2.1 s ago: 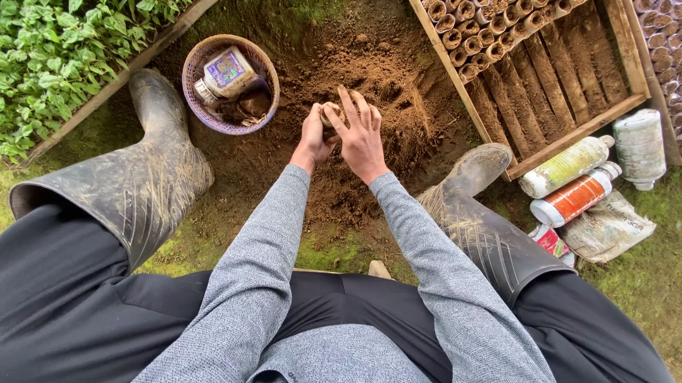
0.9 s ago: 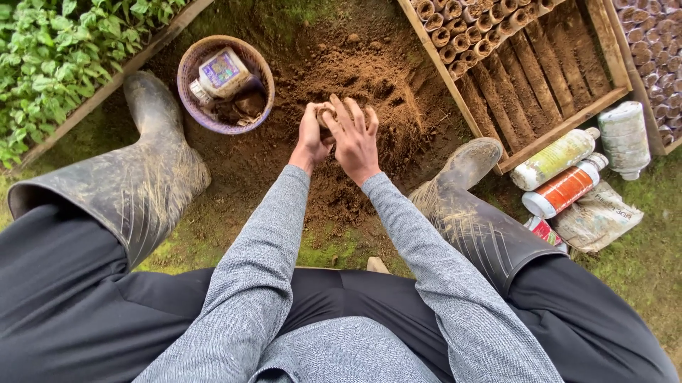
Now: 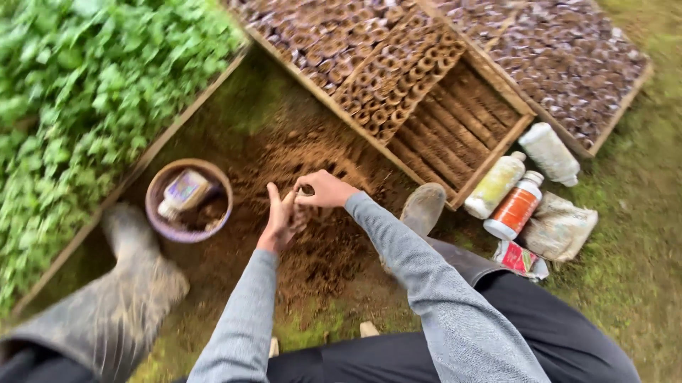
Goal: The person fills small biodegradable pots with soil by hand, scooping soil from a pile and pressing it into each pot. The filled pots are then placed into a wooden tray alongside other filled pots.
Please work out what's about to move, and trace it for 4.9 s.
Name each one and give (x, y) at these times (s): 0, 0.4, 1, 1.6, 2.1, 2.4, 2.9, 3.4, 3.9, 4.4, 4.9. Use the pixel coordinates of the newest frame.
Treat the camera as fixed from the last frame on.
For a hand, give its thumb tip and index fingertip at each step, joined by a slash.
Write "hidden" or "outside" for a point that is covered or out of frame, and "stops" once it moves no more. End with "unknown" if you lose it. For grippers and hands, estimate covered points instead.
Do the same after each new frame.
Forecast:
small brown seedling pot: (302, 196) (449, 90) (475, 48) (473, 52) hidden hidden hidden hidden hidden hidden hidden
left hand: (270, 184)/(303, 190) (304, 188)/(302, 189) (279, 215)/(263, 192) (283, 218)/(264, 198) (286, 212)/(274, 196) (273, 200)/(283, 187) (249, 191)/(280, 192) (250, 234)/(254, 245) (226, 242)/(230, 240) (196, 234)/(198, 228) (202, 225)/(203, 211)
right hand: (297, 200)/(296, 190) (439, 94)/(446, 89) (468, 51)/(480, 40) (469, 52)/(471, 47) (419, 99)/(432, 86) (317, 177)/(304, 163) (309, 218)/(284, 200) (217, 207)/(219, 204) (209, 214)/(210, 210) (206, 209)/(211, 209) (205, 208)/(204, 205)

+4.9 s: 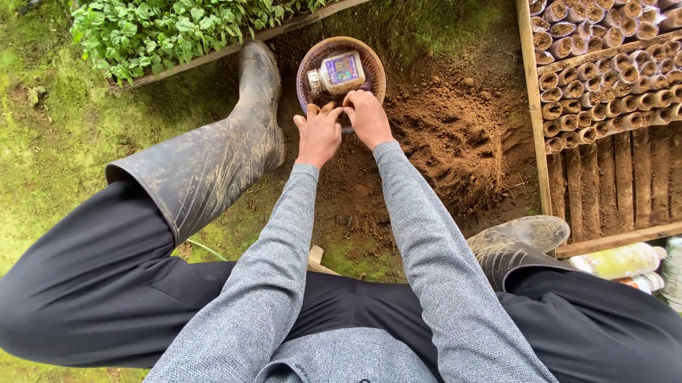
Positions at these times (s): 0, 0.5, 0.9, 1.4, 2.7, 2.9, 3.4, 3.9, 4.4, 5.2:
small brown seedling pot: (341, 111) (343, 111) (358, 105) (449, 136) (485, 165) (480, 165) (476, 161) (469, 161) (476, 161) (426, 137)
left hand: (333, 124)/(340, 110) (336, 125)/(341, 112) (335, 116)/(342, 109) (440, 132)/(444, 134) (476, 136)/(484, 132) (485, 156)/(486, 135) (483, 150)/(473, 130) (464, 155)/(472, 137) (476, 152)/(471, 132) (427, 125)/(427, 90)
right hand: (345, 109)/(347, 106) (344, 112)/(348, 109) (362, 106)/(365, 84) (453, 143)/(454, 137) (497, 167)/(489, 169) (488, 167)/(481, 169) (490, 160)/(477, 164) (484, 159)/(473, 163) (474, 158)/(479, 151) (434, 171)/(453, 136)

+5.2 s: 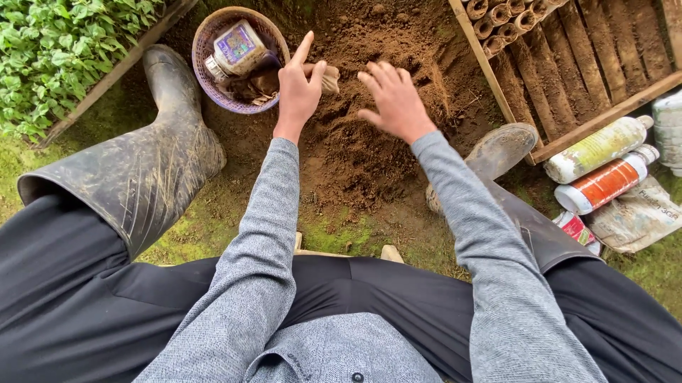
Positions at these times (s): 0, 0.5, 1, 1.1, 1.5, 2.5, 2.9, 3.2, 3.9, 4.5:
small brown seedling pot: (328, 79) (330, 92) (342, 108) (346, 110) (344, 110) (335, 113) (326, 120) (335, 112) (327, 123) (327, 117)
left hand: (324, 66)/(307, 30) (315, 68)/(298, 34) (351, 120)/(347, 125) (355, 128)/(351, 132) (354, 130)/(351, 130) (350, 132)/(346, 133) (341, 136)/(334, 140) (355, 129)/(347, 136) (343, 138)/(334, 144) (348, 132)/(338, 136)
right hand: (358, 112)/(362, 70) (354, 121)/(365, 93) (368, 97)/(364, 88) (362, 101)/(358, 85) (368, 111)/(358, 80) (358, 105)/(342, 82) (352, 109)/(341, 103) (354, 120)/(328, 96) (348, 113)/(344, 113) (344, 86)/(330, 74)

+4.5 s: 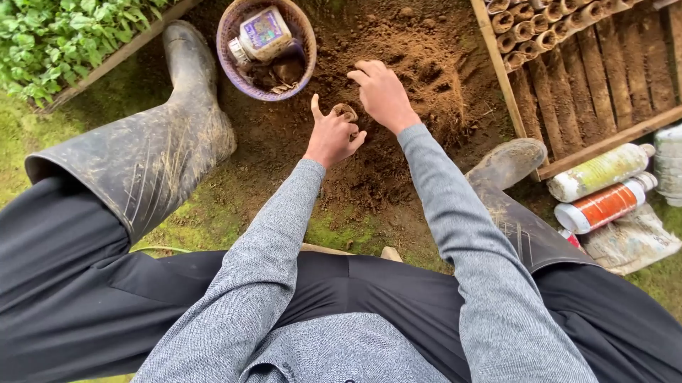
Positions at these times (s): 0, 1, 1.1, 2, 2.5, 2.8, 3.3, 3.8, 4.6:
small brown seedling pot: (343, 114) (357, 110) (358, 113) (358, 111) (357, 108) stops
left hand: (362, 132)/(351, 135) (372, 128)/(367, 126) (374, 128)/(371, 124) (372, 125)/(365, 130) (373, 126)/(365, 130) (371, 127)/(363, 130) (372, 124)/(366, 127) (373, 124)/(362, 121) (363, 106)/(366, 101)
right hand: (365, 85)/(352, 71) (374, 113)/(357, 93) (376, 119)/(356, 94) (372, 111)/(364, 86) (382, 109)/(371, 79) (386, 106)/(377, 99) (372, 105)/(354, 85) (373, 99)/(364, 84) (369, 103)/(374, 102)

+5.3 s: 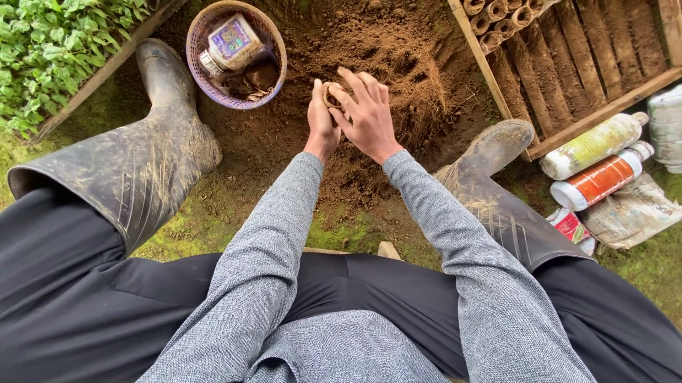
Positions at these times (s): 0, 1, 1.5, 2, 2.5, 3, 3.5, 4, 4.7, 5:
small brown seedling pot: (332, 97) (323, 100) (324, 96) (316, 98) (325, 97) (326, 94) (316, 103) (317, 104) (331, 99) (330, 98)
left hand: (316, 82)/(338, 89) (316, 84)/(328, 94) (317, 83)/(329, 92) (305, 83)/(317, 87) (317, 78)/(330, 91) (319, 77)/(330, 84) (310, 87)/(318, 93) (310, 87)/(320, 95) (325, 84)/(338, 88) (325, 86)/(336, 92)
right hand: (333, 104)/(332, 85) (329, 96)/(331, 95) (326, 102)/(327, 92) (348, 105)/(347, 81) (339, 89)/(332, 83) (327, 104)/(328, 81) (326, 105)/(333, 88) (344, 100)/(337, 96) (329, 112)/(329, 90) (326, 112)/(326, 90)

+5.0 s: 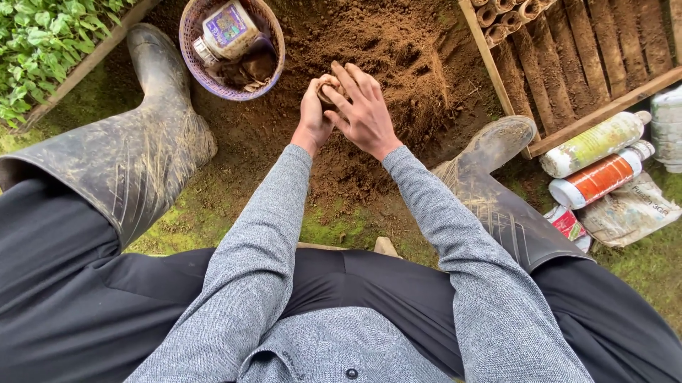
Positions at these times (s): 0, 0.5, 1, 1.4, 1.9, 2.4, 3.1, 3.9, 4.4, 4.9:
small brown seedling pot: (328, 93) (313, 95) (323, 95) (319, 92) (319, 91) (318, 96) (322, 91) (327, 88) (336, 82) (339, 86)
left hand: (323, 79)/(335, 86) (308, 80)/(317, 83) (315, 79)/(324, 84) (318, 80)/(328, 85) (317, 69)/(322, 76) (312, 79)/(319, 84) (315, 75)/(328, 82) (317, 74)/(334, 79) (328, 65)/(343, 69) (333, 71)/(346, 77)
right hand: (324, 108)/(324, 84) (351, 101)/(348, 95) (315, 99)/(317, 70) (317, 108)/(313, 84) (323, 103)/(321, 71) (350, 93)/(344, 88) (318, 106)/(313, 80) (322, 97)/(326, 77) (329, 88)/(331, 71) (331, 90)/(339, 83)

